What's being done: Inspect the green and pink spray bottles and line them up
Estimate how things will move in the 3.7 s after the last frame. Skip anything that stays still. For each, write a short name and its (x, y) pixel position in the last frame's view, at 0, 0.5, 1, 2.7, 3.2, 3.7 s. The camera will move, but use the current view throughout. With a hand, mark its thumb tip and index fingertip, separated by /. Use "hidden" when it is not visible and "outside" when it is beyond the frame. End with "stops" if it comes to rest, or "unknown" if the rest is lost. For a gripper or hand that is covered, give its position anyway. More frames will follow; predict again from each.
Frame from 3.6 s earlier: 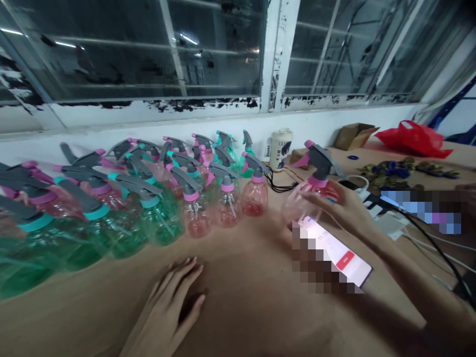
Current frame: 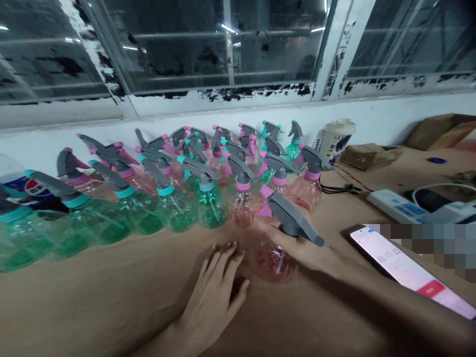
right hand: (265, 225)/(275, 222) (266, 228)/(270, 226) (265, 229)/(262, 234) (263, 231)/(271, 230) (264, 231)/(261, 240) (265, 229)/(277, 236)

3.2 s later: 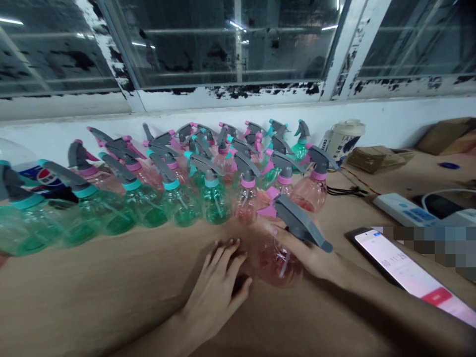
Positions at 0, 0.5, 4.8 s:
pink spray bottle: (283, 250) (284, 250) (346, 191)
right hand: (269, 228)/(265, 237) (270, 225)/(281, 233) (255, 308)/(254, 276)

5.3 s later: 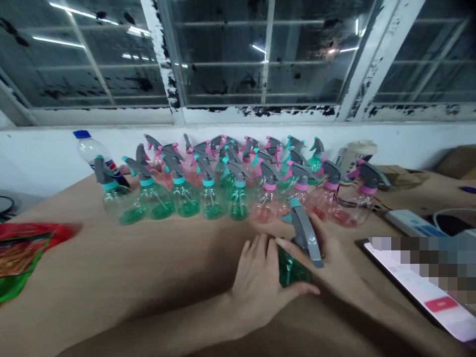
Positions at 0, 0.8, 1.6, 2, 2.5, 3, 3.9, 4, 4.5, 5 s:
green spray bottle: (296, 256) (290, 246) (290, 248) (290, 249) (291, 249) (292, 248) (293, 248) (291, 246) (292, 247) (295, 249)
left hand: (321, 299)/(284, 249) (249, 258)/(255, 241) (250, 262)/(254, 246) (249, 260)/(252, 245) (251, 259)/(251, 240) stops
right hand: (285, 243)/(290, 220) (276, 232)/(275, 225) unknown

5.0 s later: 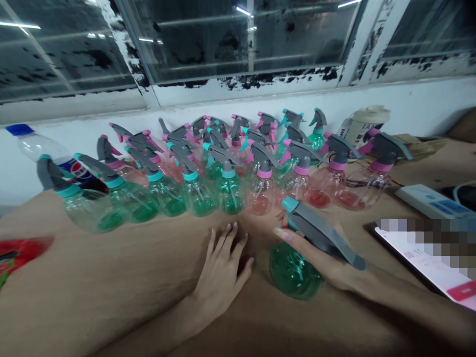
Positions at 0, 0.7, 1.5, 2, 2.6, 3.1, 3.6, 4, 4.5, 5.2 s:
green spray bottle: (298, 257) (296, 254) (298, 256) (278, 266) (129, 307) (25, 258) (52, 224) (54, 221) (47, 213) (47, 213)
green spray bottle: (84, 203) (84, 203) (84, 203) (84, 203) (84, 203) (84, 203) (84, 203) (84, 203) (80, 219) (218, 285)
left hand: (248, 259)/(248, 237) (247, 259)/(248, 237) (250, 262)/(255, 246) (277, 310)/(263, 251) (114, 343)/(93, 299) (15, 270)/outside (43, 232)/(20, 220) (34, 221)/(5, 210) (93, 213)/(67, 217) (232, 303)/(205, 283)
right hand: (279, 233)/(282, 234) (280, 233)/(279, 233) (280, 236)/(278, 227) (265, 271)/(261, 226) outside/(162, 272) (205, 306)/(202, 281) (220, 296)/(221, 283) (232, 294)/(231, 281) (248, 300)/(246, 287) (219, 317)/(230, 223)

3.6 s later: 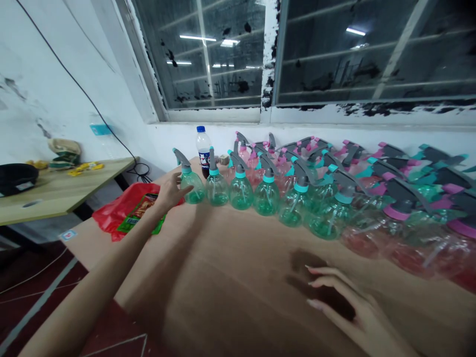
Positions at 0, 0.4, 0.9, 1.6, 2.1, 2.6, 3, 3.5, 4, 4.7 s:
green spray bottle: (216, 184) (216, 184) (215, 185) (347, 288) outside outside outside outside outside outside
left hand: (194, 185)/(186, 174) (197, 177)/(187, 166) (222, 184)/(207, 181) (354, 316)/(320, 281) outside/(430, 308) (371, 310)/(379, 291) (361, 307)/(374, 291) (354, 299)/(368, 287) (347, 293)/(356, 270) (349, 296)/(354, 271)
right hand: (315, 301)/(313, 290) (329, 308)/(326, 295) (358, 326)/(351, 312) (365, 319)/(379, 240) outside (463, 300)/(453, 272) (457, 289)/(439, 268) (462, 289)/(454, 285) (459, 292)/(457, 286) (467, 289)/(459, 292)

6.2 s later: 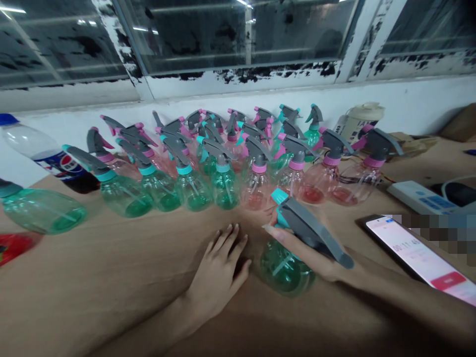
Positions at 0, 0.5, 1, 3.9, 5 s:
green spray bottle: (290, 253) (288, 251) (287, 251) (134, 322) (76, 211)
left hand: (245, 261)/(247, 238) (245, 261)/(248, 238) (244, 262)/(247, 237) (153, 336)/(128, 283) (87, 214)/(63, 203)
right hand: (274, 231)/(274, 235) (275, 234)/(274, 231) (273, 233)/(266, 224) outside/(124, 255) unknown

